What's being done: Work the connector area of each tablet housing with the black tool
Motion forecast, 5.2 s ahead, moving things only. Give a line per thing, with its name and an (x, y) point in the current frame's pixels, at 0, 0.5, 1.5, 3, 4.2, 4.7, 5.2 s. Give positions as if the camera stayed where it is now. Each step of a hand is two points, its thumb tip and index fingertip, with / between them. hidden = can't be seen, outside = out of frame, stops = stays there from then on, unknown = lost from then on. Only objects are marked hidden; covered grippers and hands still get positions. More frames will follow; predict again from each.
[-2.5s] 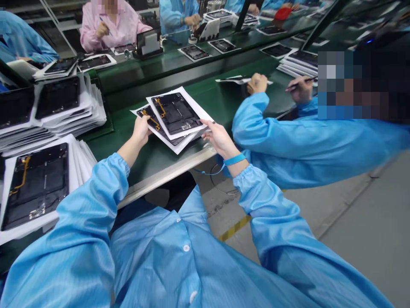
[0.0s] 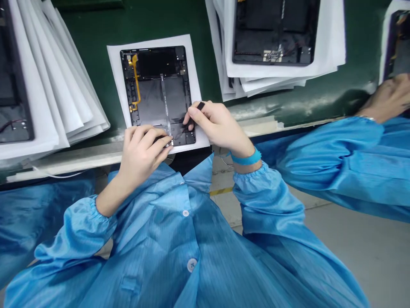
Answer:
black tweezers: (195, 114) (208, 111) (194, 130) (192, 131) (196, 122) (208, 118) (207, 121)
left hand: (171, 146)/(177, 141) (171, 143)/(174, 140) (164, 146)/(172, 142) (169, 148)/(167, 140) (169, 148)/(176, 139) (168, 145)/(179, 134) (174, 142)/(178, 134)
right hand: (180, 108)/(183, 125) (204, 102)/(194, 121) (189, 128)/(180, 136) (187, 129)/(178, 136) (193, 117)/(183, 127) (205, 113)/(194, 127) (204, 115)/(193, 128)

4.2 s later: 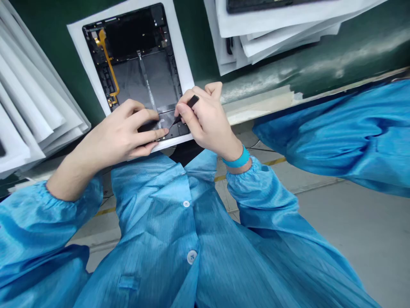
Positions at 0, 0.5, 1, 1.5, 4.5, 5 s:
black tweezers: (185, 109) (199, 102) (197, 106) (193, 107) hidden hidden
black tablet housing on white sheet: (136, 77) (136, 77) (136, 77) (136, 77) outside outside
stack of tablet housings and white sheets: (29, 94) (29, 94) (29, 94) (29, 94) outside outside
left hand: (158, 143)/(167, 132) (158, 140)/(170, 125) (164, 136)/(169, 125) (166, 135)/(170, 118) outside outside
right hand: (178, 105)/(173, 117) (192, 98)/(185, 115) (191, 100)/(183, 117) (187, 101)/(180, 118) outside/(40, 82) outside/(3, 74)

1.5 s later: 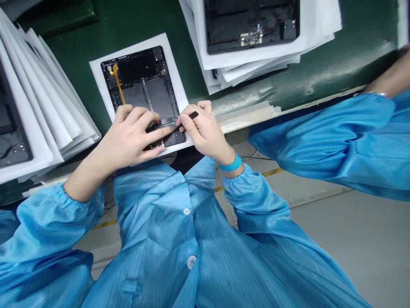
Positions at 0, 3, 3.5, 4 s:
black tablet housing on white sheet: (143, 99) outside (9, 109) outside
stack of tablet housings and white sheets: (32, 107) (9, 131) (17, 127) outside
left hand: (165, 143)/(170, 129) outside outside outside
right hand: (182, 116)/(178, 129) (41, 80)/(66, 102) (24, 83)/(39, 97) (36, 71)/(38, 86)

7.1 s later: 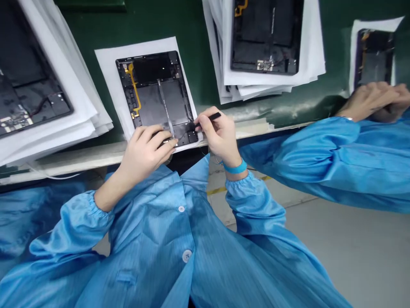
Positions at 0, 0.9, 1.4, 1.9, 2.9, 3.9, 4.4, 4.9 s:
black tweezers: (206, 121) (212, 121) (205, 122) (200, 129) (197, 131) (200, 124) (204, 119) (202, 123)
left hand: (175, 146)/(175, 142) (174, 146)/(179, 141) (173, 148)/(181, 142) (173, 148)/(176, 144) (174, 149)/(172, 146) (170, 147)/(178, 140) (170, 146)/(182, 136) (171, 146)/(182, 136)
right hand: (201, 113)/(194, 125) (207, 117)/(197, 129) (200, 118)/(192, 129) (195, 125)/(190, 136) (191, 128)/(184, 138) (195, 122)/(190, 130) (199, 116)/(191, 127) (197, 122)/(187, 129)

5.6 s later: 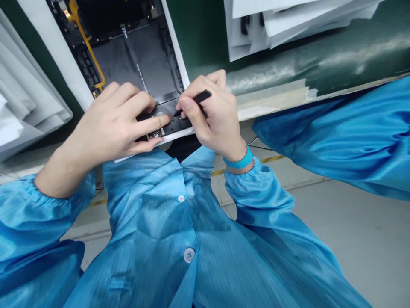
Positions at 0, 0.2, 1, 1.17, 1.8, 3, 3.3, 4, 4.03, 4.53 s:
black tweezers: (193, 102) (193, 102) (193, 105) (192, 105) (191, 104) (194, 102) (195, 99) (225, 83) stops
left hand: (162, 138)/(165, 119) (161, 139)/(164, 120) (157, 140)/(164, 116) (160, 139)/(165, 114) (162, 140)/(162, 116) (162, 139)/(166, 119) (167, 133)/(168, 115) (158, 113)/(154, 113) (158, 112)/(154, 113) (169, 112)/(156, 115)
right hand: (182, 98)/(179, 115) (181, 100)/(179, 116) (181, 102)/(177, 117) (180, 100)/(176, 116) (179, 103)/(177, 118) (185, 98)/(179, 115) (188, 93)/(180, 111) (218, 67)/(200, 92) (219, 66)/(199, 92) (218, 68)/(194, 88)

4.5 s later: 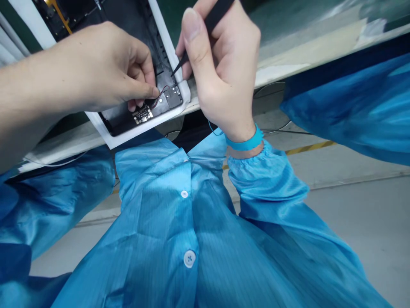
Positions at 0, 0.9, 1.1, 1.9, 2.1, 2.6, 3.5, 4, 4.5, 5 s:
black tweezers: (204, 30) (202, 33) (201, 34) (197, 39) (195, 40) (178, 58) (182, 57) (176, 63) (173, 66) (178, 65)
left hand: (158, 90)/(146, 97) (170, 77)/(143, 95) (149, 90)/(142, 97) (151, 92)/(150, 97) (152, 92)/(153, 97) (157, 107)/(161, 96) (162, 107)/(168, 102) (159, 107)/(167, 101) (159, 110)/(163, 102) (114, 105)/(122, 95)
right hand: (187, 10)/(173, 52) (186, 11)/(169, 46) (185, 20)/(170, 44) unknown

